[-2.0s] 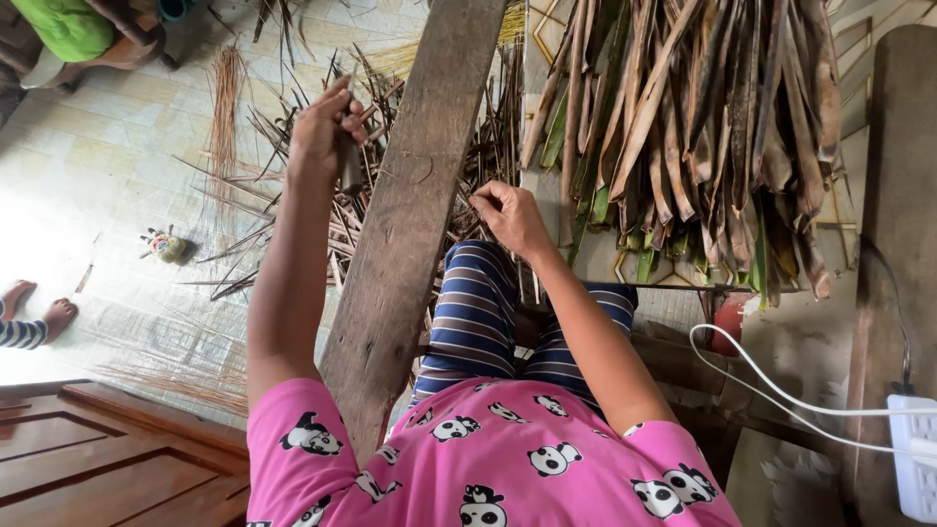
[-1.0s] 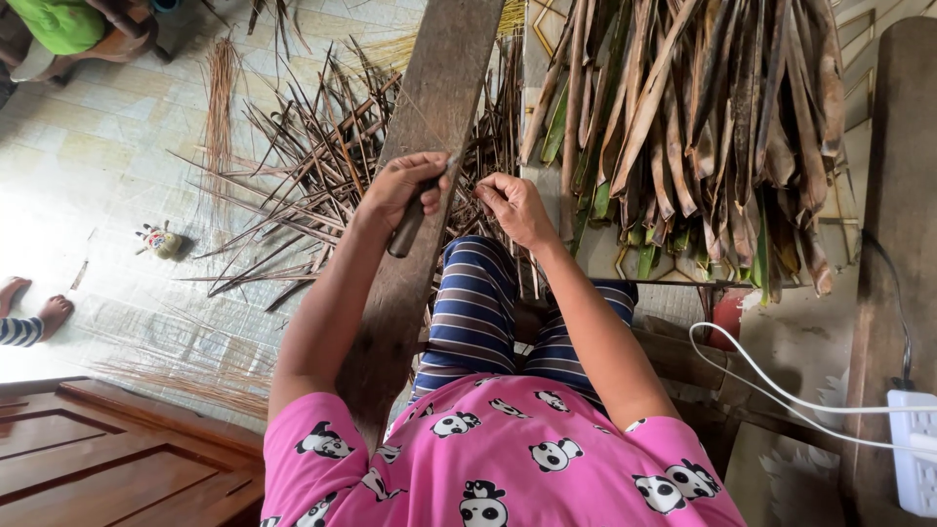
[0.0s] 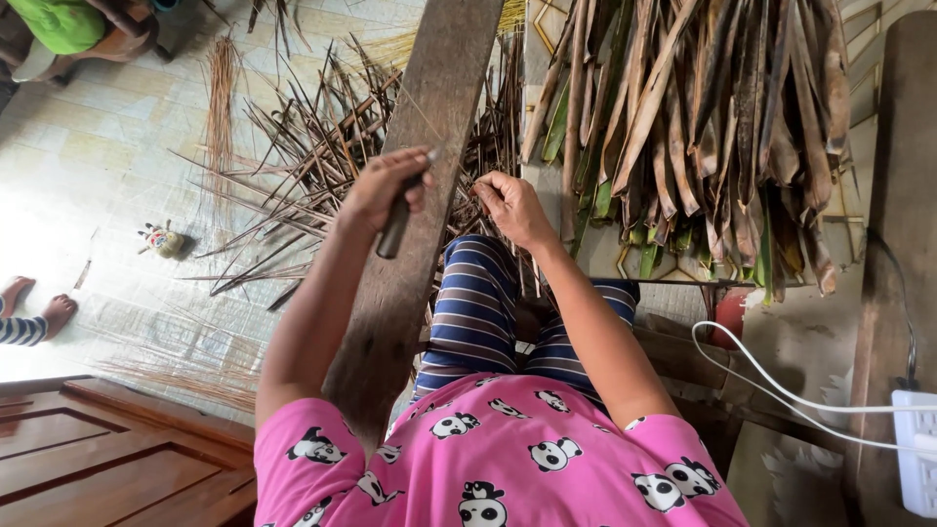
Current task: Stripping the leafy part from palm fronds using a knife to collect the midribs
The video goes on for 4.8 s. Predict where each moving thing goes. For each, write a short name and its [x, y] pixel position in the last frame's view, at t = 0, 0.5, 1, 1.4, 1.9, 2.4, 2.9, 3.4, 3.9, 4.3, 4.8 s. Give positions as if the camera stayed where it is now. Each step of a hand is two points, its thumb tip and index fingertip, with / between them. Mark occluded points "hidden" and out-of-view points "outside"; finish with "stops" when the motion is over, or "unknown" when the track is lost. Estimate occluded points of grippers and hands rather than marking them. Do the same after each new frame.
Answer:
small knife with dark wooden handle: [404, 199] [430, 210] [354, 131] [413, 204] [411, 192] [307, 91] [424, 212] [363, 135] [441, 226] [431, 214] [362, 134]
left hand: [420, 161]/[428, 151] [450, 175]/[454, 171] [358, 79]/[364, 80] [433, 165]/[440, 158] [431, 151]/[434, 147] [303, 40]/[309, 31] [441, 176]/[448, 166] [363, 89]/[366, 84] [461, 193]/[465, 184] [451, 180]/[452, 177] [368, 100]/[376, 98]

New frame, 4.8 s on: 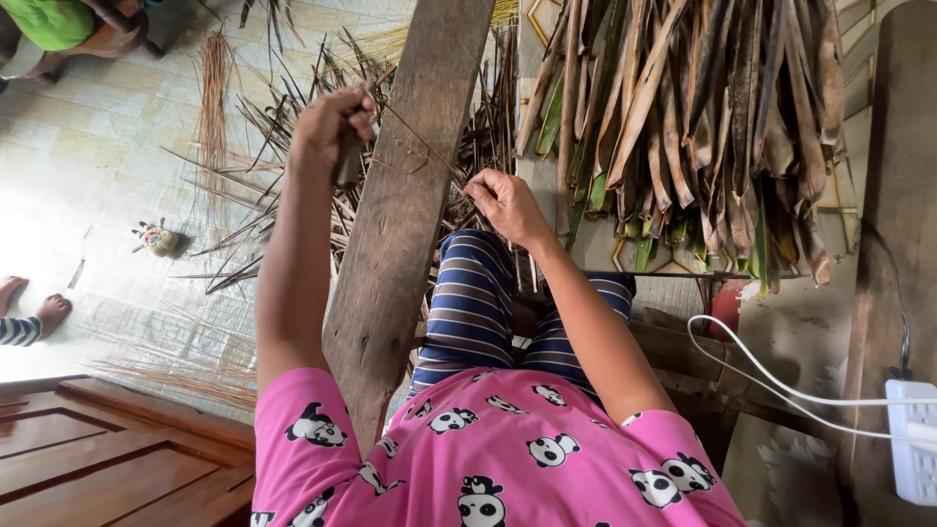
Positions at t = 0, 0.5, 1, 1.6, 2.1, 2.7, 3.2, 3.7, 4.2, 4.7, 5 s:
small knife with dark wooden handle: [356, 129] [420, 203] [444, 214] [429, 188] [386, 128] [389, 171] [425, 200] [365, 127] [401, 177] [425, 194] [396, 150]
thin palm leaf midrib: [420, 142] [433, 135] [438, 139] [435, 126] stops
left hand: [362, 94]/[370, 91] [436, 165]/[442, 159] [462, 177]/[464, 172] [444, 155]/[447, 155] [392, 88]/[402, 91] [405, 133]/[409, 136] [451, 167]/[456, 162] [374, 86]/[386, 84] [420, 142]/[424, 141] [447, 162]/[450, 158] [410, 114]/[413, 113]

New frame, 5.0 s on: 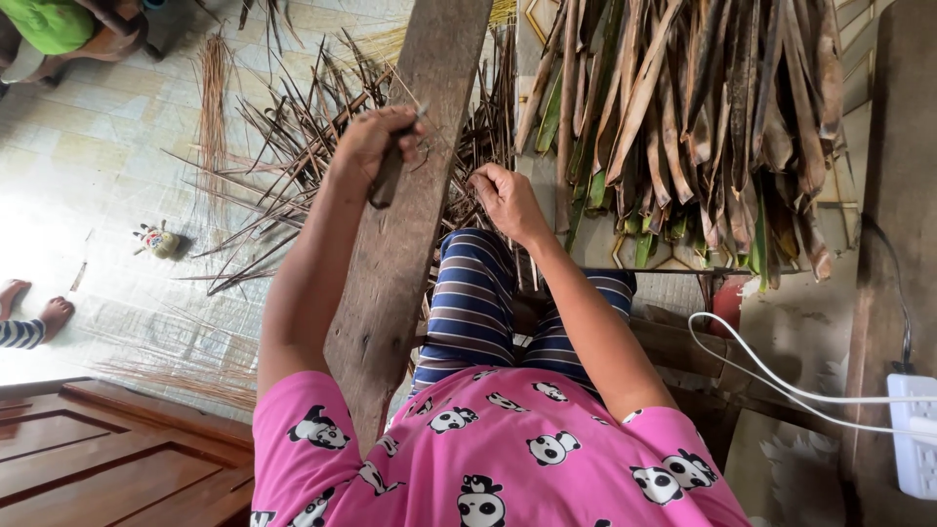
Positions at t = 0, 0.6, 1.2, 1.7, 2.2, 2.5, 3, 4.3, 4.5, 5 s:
small knife with dark wooden handle: [394, 151] [396, 178] [437, 205] [407, 173] [320, 101] [416, 199] [433, 208] [436, 205] [427, 199] [338, 107]
left hand: [408, 114]/[411, 114] [413, 139]/[420, 137] [457, 173]/[464, 165] [425, 135]/[429, 132] [315, 52]/[319, 55] [435, 164]/[441, 159] [456, 175]/[463, 169] [455, 172]/[462, 166] [447, 167]/[453, 162] [336, 59]/[346, 58]

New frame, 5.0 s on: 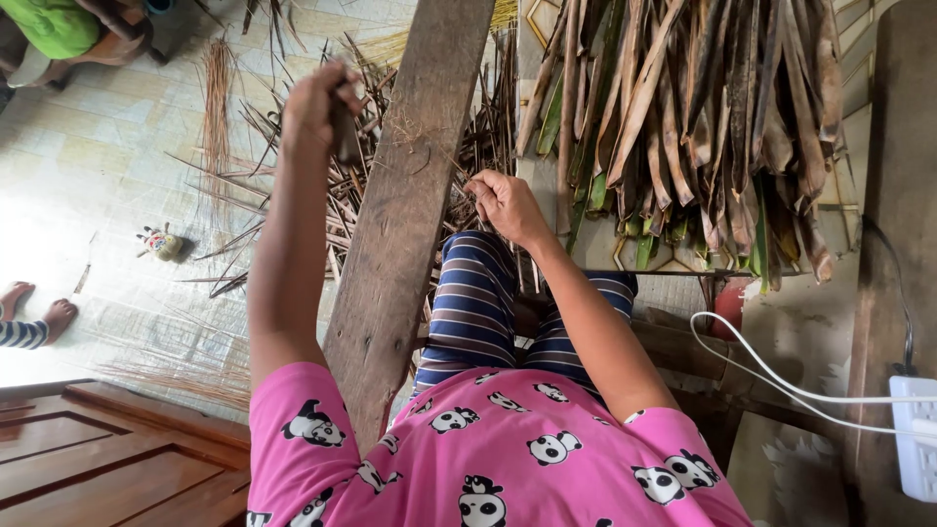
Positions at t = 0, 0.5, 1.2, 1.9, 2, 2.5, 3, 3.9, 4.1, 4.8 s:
small knife with dark wooden handle: [341, 111] [419, 205] [398, 165] [425, 208] [436, 209] [410, 188] [346, 124] [415, 188] [385, 151] [397, 188]
left hand: [340, 63]/[349, 62] [439, 170]/[445, 165] [414, 129]/[419, 125] [445, 174]/[453, 166] [456, 175]/[464, 168] [430, 152]/[436, 147] [344, 69]/[350, 73] [436, 153]/[443, 149] [401, 108]/[407, 107] [419, 150]/[424, 152]

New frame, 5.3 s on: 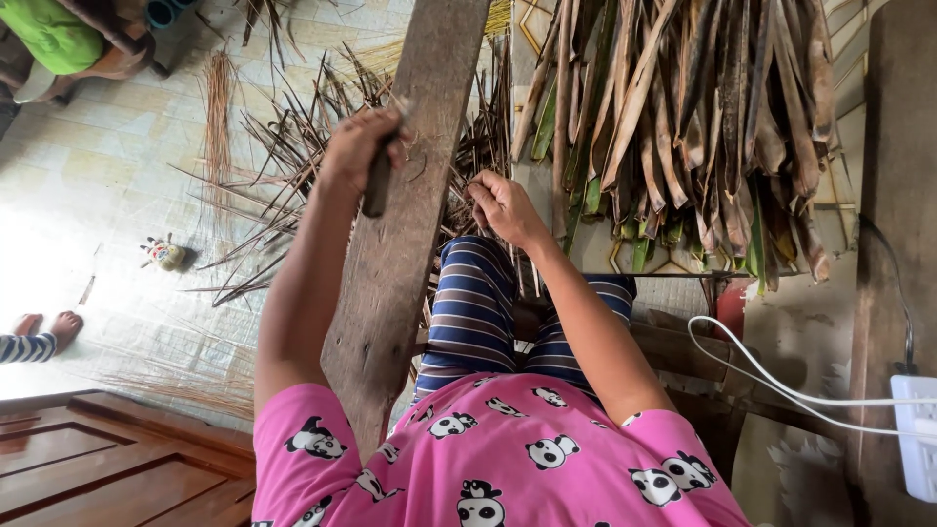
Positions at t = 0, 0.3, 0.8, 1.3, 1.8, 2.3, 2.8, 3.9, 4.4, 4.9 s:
small knife with dark wooden handle: [384, 158] [283, 90] [427, 209] [358, 134] [439, 219] [417, 195] [331, 127] [441, 221] [434, 215] [360, 142]
left hand: [393, 116]/[396, 118] [262, 48]/[265, 34] [445, 175]/[451, 172] [359, 95]/[364, 92] [457, 186]/[462, 178] [436, 164]/[440, 162] [337, 86]/[346, 78] [454, 189]/[459, 179] [449, 181]/[454, 175] [366, 98]/[371, 114]

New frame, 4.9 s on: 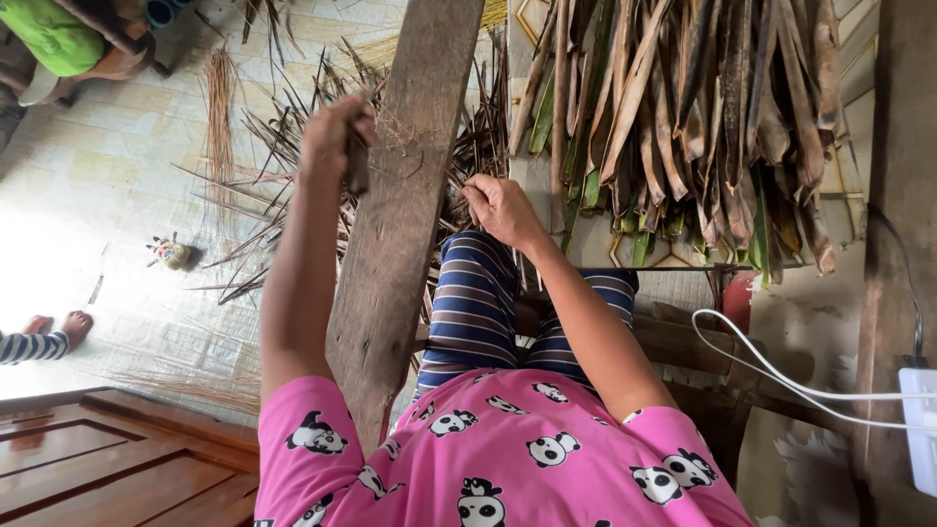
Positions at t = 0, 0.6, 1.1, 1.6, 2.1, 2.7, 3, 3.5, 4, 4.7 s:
small knife with dark wooden handle: [357, 139] [433, 211] [408, 183] [311, 92] [280, 146] [312, 179] [366, 190] [432, 210] [342, 119] [419, 195]
thin palm leaf midrib: [419, 143] [431, 128] [428, 129] [427, 133] [432, 122] [430, 123] [433, 119] [423, 135] stops
left hand: [362, 94]/[367, 111] [453, 177]/[459, 172] [424, 148]/[430, 146] [304, 51]/[313, 41] [318, 146]/[313, 147] [341, 186]/[355, 165] [379, 151]/[392, 142] [449, 180]/[454, 170] [335, 83]/[338, 68] [442, 165]/[445, 160]
right hand: [462, 191]/[460, 204] [474, 179]/[469, 194] [472, 181]/[464, 196] [468, 184]/[463, 195] [471, 177]/[462, 185] [471, 181]/[465, 190] [472, 179]/[465, 186] [470, 182]/[465, 181] stops

